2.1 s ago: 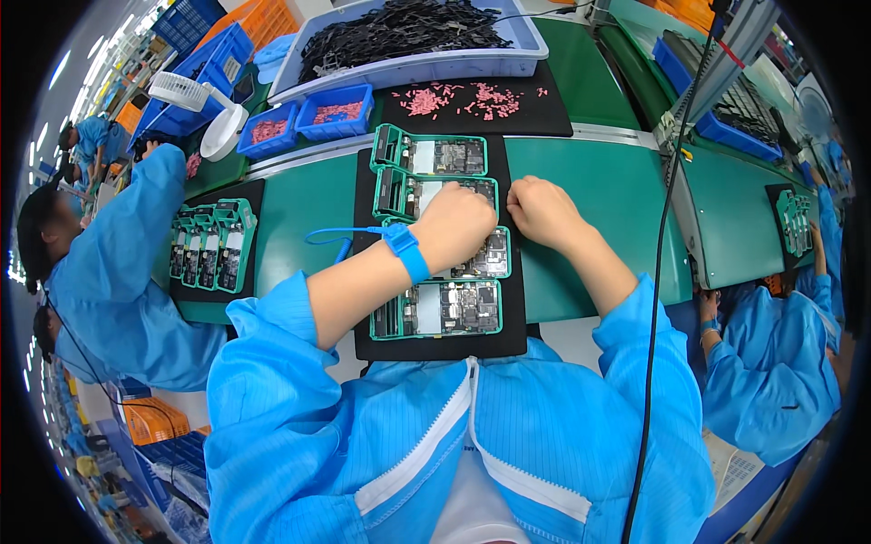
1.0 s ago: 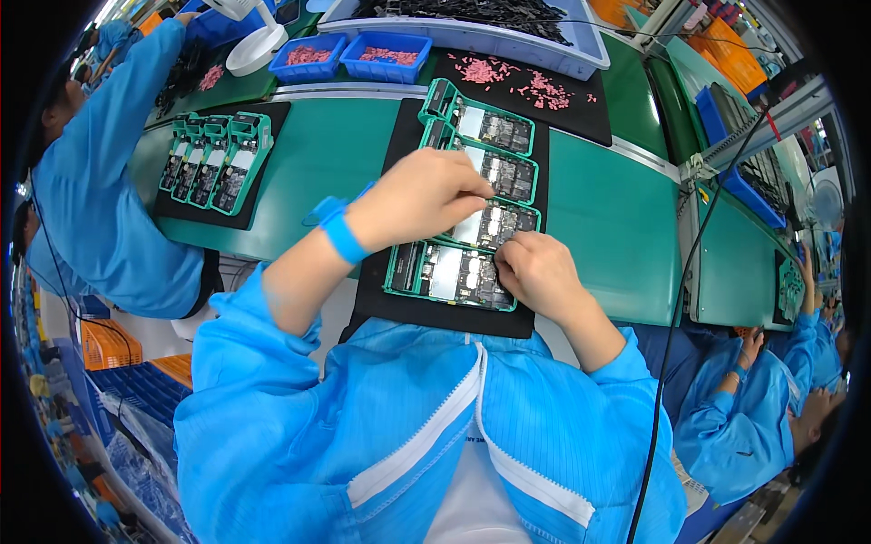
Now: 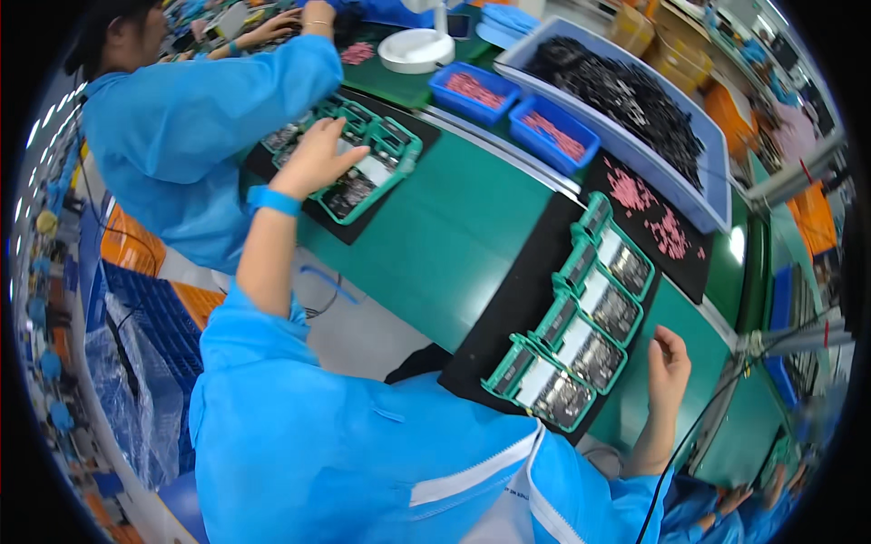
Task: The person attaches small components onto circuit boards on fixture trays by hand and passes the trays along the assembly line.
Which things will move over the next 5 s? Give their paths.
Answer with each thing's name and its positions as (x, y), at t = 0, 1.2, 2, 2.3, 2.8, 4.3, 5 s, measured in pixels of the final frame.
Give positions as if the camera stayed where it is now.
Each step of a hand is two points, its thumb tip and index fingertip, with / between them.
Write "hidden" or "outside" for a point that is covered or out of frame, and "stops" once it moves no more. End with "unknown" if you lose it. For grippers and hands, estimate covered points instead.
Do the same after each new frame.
black tray of four green circuit board housings: (565, 316) (633, 372) (692, 408) (750, 443) stops
black tray of four green circuit board housings: (343, 159) (328, 174) (501, 293) (524, 314) (565, 331) stops
left hand: (360, 149)/(339, 123) (311, 120)/(293, 118) (376, 281)/(378, 274) (416, 363)/(415, 353) (497, 430)/(509, 421) (609, 204)/(605, 194) (632, 227)/(631, 227)
right hand: (651, 344)/(655, 331) (688, 426)/(688, 422) (704, 460)/(708, 470) (638, 428)/(666, 420) (661, 284)/(673, 275) (651, 282)/(652, 284) (637, 300)/(638, 300)

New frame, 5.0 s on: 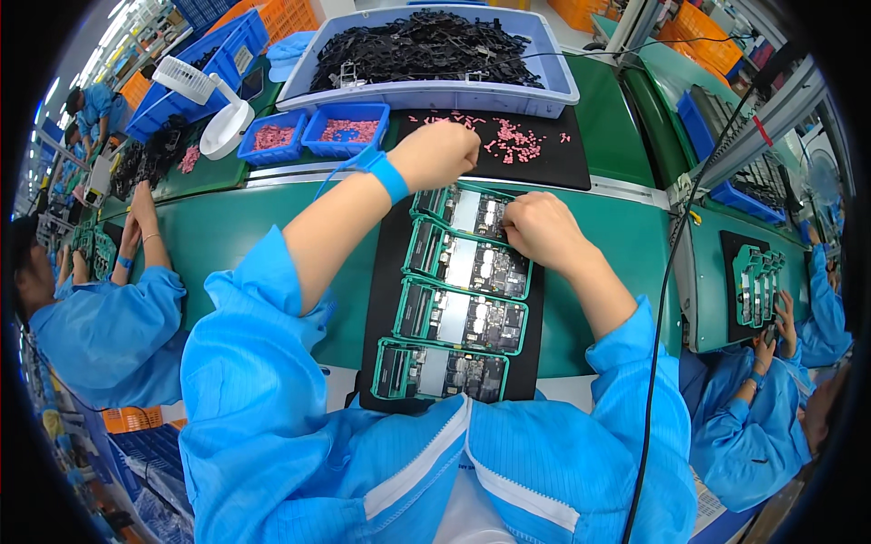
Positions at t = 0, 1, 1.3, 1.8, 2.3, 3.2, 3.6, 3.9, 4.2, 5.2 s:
left hand: (464, 163)/(465, 163) (490, 271)/(488, 270) (491, 274)/(496, 271) (488, 268)/(491, 266) (482, 283)/(486, 275) (404, 378)/(407, 356) (461, 147)/(460, 143) (482, 147)/(483, 144) (483, 152)/(484, 147) (497, 179)/(495, 177)
right hand: (515, 226)/(515, 225) (523, 237)/(505, 225) (513, 240)/(506, 228) (516, 237)/(503, 225) (522, 236)/(505, 223) (522, 180)/(517, 176) (502, 153)/(505, 150) (533, 200)/(537, 199) (540, 219)/(542, 218) (537, 218)/(540, 217)

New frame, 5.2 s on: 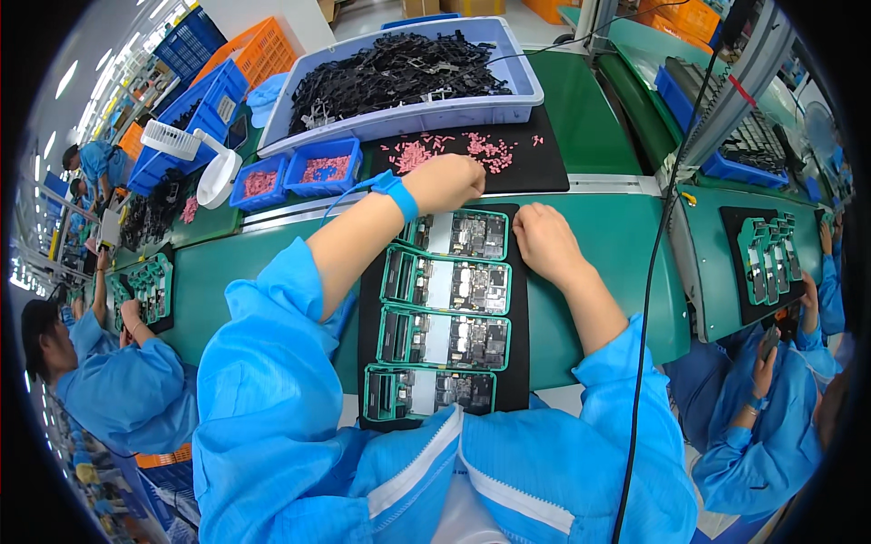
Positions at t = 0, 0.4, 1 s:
left hand: (472, 194)/(471, 193) (471, 215)/(477, 211) (474, 223)/(472, 221)
right hand: (519, 227)/(522, 226) (519, 225)/(521, 224) (498, 261)/(500, 260)

